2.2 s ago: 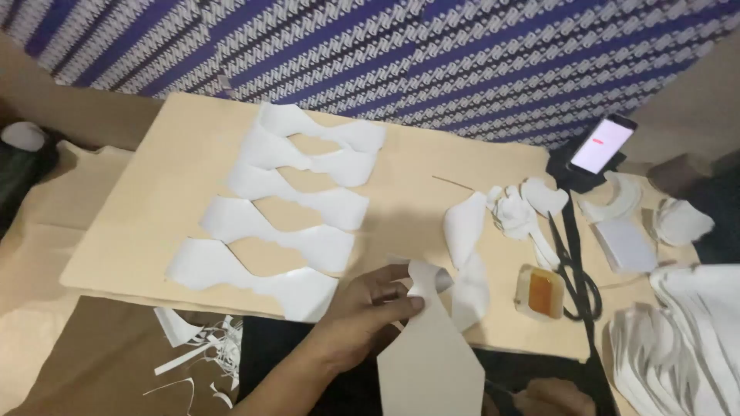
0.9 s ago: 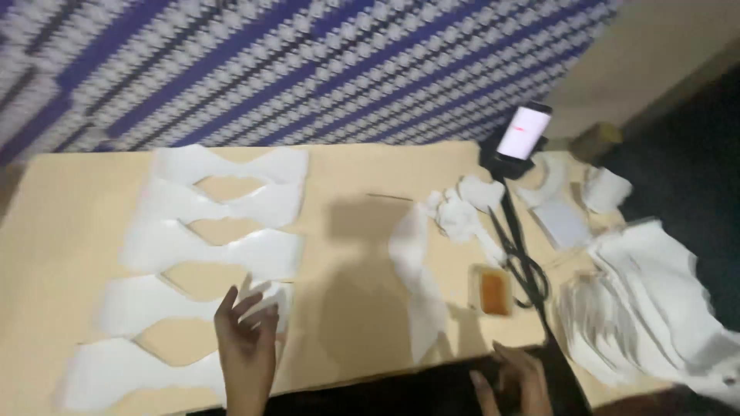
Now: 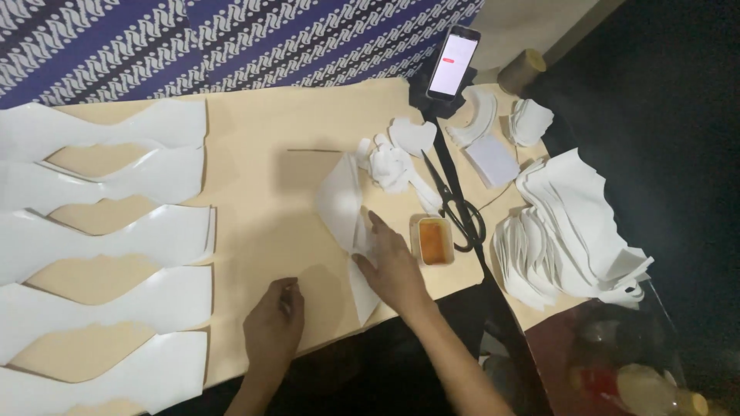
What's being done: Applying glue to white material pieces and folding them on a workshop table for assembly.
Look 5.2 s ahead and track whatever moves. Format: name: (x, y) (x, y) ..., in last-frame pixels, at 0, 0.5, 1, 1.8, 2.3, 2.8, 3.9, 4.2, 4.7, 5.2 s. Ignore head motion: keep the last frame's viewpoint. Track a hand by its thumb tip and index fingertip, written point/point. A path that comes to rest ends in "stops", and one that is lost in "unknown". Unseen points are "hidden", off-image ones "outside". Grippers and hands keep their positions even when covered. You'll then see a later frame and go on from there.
stack of small white pointed pieces: (364, 283) (362, 263) (368, 266) (471, 226) (481, 245) (480, 254) stops
stack of white leaf-shaped pieces: (340, 201) (334, 198) (326, 197) (341, 268) (339, 320) outside (382, 358) outside stops
white leaf-shaped piece: hidden hidden hidden hidden hidden hidden hidden hidden (354, 361) outside
left hand: (296, 292)/(295, 285) (337, 204)/(307, 190) (329, 194)/(310, 183) (324, 239)/(308, 219) (301, 269)/(333, 273) (363, 316)/(355, 295) (344, 285)/(323, 260) (342, 282)/(330, 263) (357, 330)/(368, 325) outside/(406, 399)
right hand: (356, 257)/(374, 214) (348, 290)/(394, 246) (357, 289)/(405, 253) (483, 238)/(524, 219) (458, 277)/(500, 250) (371, 309)/(417, 250) (411, 270)/(423, 253) (435, 283)/(441, 277) (469, 357)/(455, 346) outside/(410, 411)

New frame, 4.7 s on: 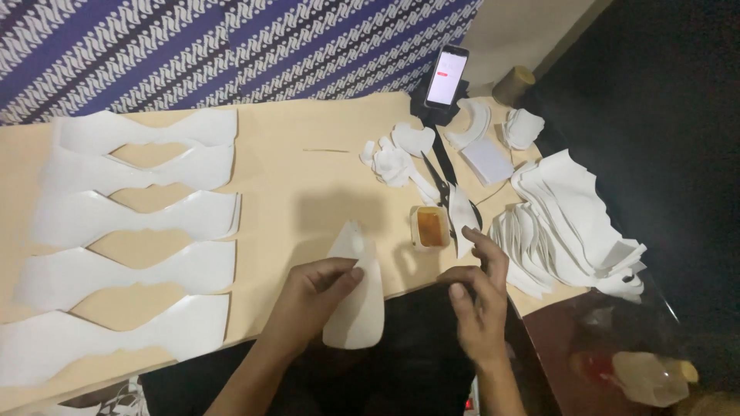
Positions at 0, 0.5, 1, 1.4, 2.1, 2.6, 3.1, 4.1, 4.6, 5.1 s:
white leaf-shaped piece: (356, 303) (385, 359) (387, 386) (379, 366) (377, 363) (375, 359) (364, 346) (343, 320) (326, 287) (331, 279)
left hand: (359, 275)/(369, 275) (388, 336)/(396, 321) (393, 353)/(400, 344) (381, 326)/(392, 321) (389, 342)/(403, 344) (388, 333)/(399, 338) (360, 309)/(369, 312) (353, 316)/(355, 307) (339, 308)/(332, 279) (341, 293)/(341, 272)
right hand: (450, 287)/(441, 287) (417, 349)/(397, 319) (429, 341)/(407, 319) (433, 365)/(398, 353) (425, 363)/(397, 333) (432, 352)/(401, 334) (417, 364)/(391, 335) (423, 380)/(400, 340) (422, 242)/(429, 220) (445, 261)/(442, 245)

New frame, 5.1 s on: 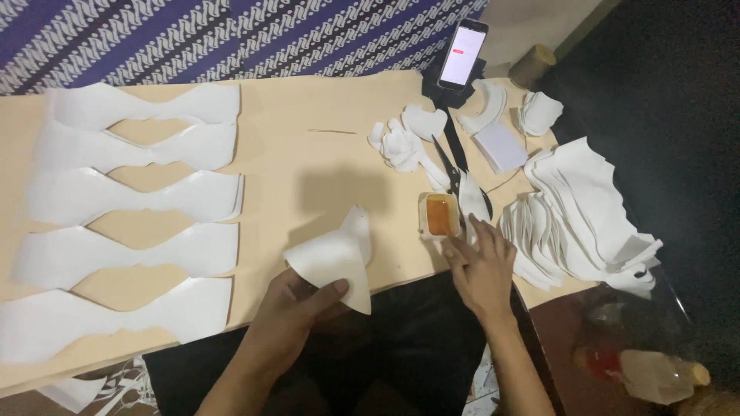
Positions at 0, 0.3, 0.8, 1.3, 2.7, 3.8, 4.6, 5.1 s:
white leaf-shaped piece: (333, 266) (337, 275) (350, 309) (348, 307) (288, 239) (282, 200) (287, 83) (291, 105)
left hand: (343, 282)/(343, 259) (350, 294)/(351, 275) (365, 329)/(369, 298) (363, 322)/(364, 289) (307, 262)/(290, 232) (280, 227)/(276, 200) (296, 97)/(263, 84) (307, 114)/(301, 117)
right hand: (452, 249)/(449, 231) (450, 280)/(454, 276) (407, 342)/(383, 296) (405, 326)/(376, 307) (416, 227)/(414, 196) (501, 153)/(522, 138) (493, 191)/(529, 181) (520, 223)/(522, 220)

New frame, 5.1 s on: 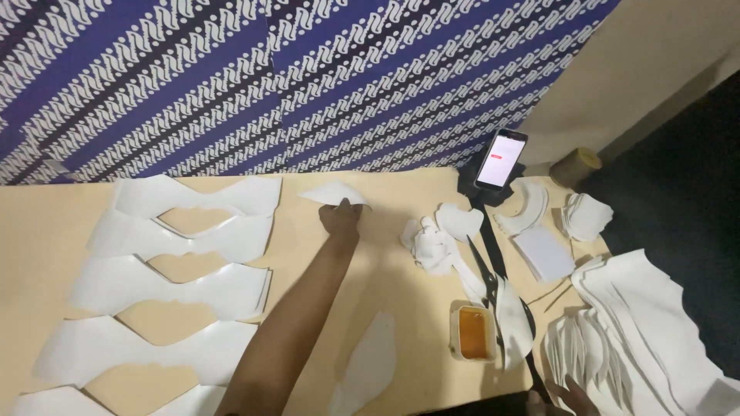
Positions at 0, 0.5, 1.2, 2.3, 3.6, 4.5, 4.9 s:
white leaf-shaped piece: hidden hidden (385, 340) outside outside outside outside
left hand: (347, 201)/(340, 203) (394, 315)/(372, 293) (386, 332)/(379, 328) outside outside outside outside
right hand: (575, 346)/(577, 340) (448, 357)/(471, 330) (478, 364)/(479, 350) outside outside outside outside

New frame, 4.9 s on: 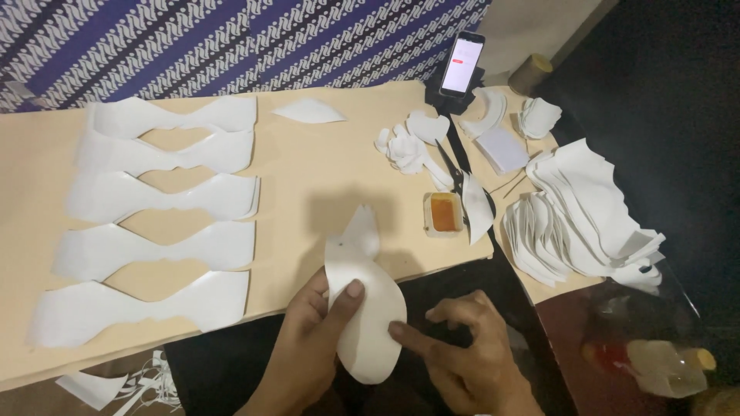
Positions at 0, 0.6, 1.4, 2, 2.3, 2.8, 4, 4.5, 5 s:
white leaf-shaped piece: (367, 314) (359, 294) (335, 257) (358, 297) (371, 294) (360, 268) (306, 188) (306, 121) (307, 121)
left hand: (360, 283)/(373, 273) (345, 269)/(357, 256) (349, 275)/(355, 269) (374, 306)/(382, 288) (383, 301)/(387, 284) (375, 290)/(377, 267) (311, 201)/(306, 200) (319, 137)/(292, 129) (315, 131)/(280, 139)
right hand: (436, 331)/(402, 320) (461, 315)/(437, 306) (455, 230)/(452, 228) (414, 317)/(392, 287) (420, 301)/(399, 273) (418, 312)/(390, 288) (476, 305)/(481, 292) (508, 286)/(507, 296) unknown

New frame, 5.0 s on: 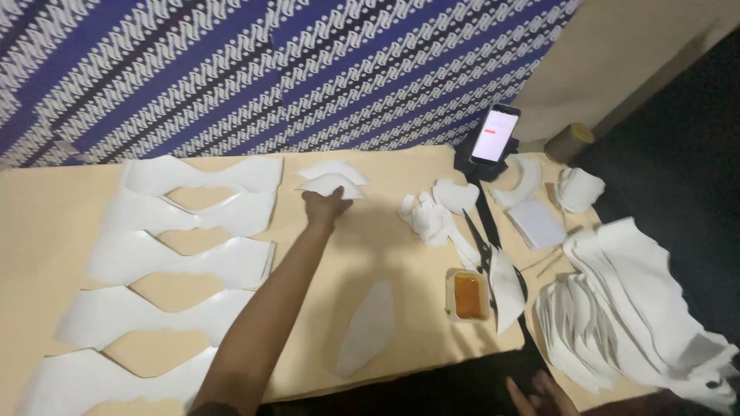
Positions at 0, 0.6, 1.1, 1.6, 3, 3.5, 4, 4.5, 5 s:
white leaf-shaped piece: hidden hidden (374, 319) (386, 374) outside outside outside outside outside
left hand: (338, 190)/(303, 195) (397, 322)/(370, 291) (377, 306)/(363, 293) (392, 351)/(398, 338) (391, 388)/(396, 398) outside outside outside (381, 408)/(394, 397)

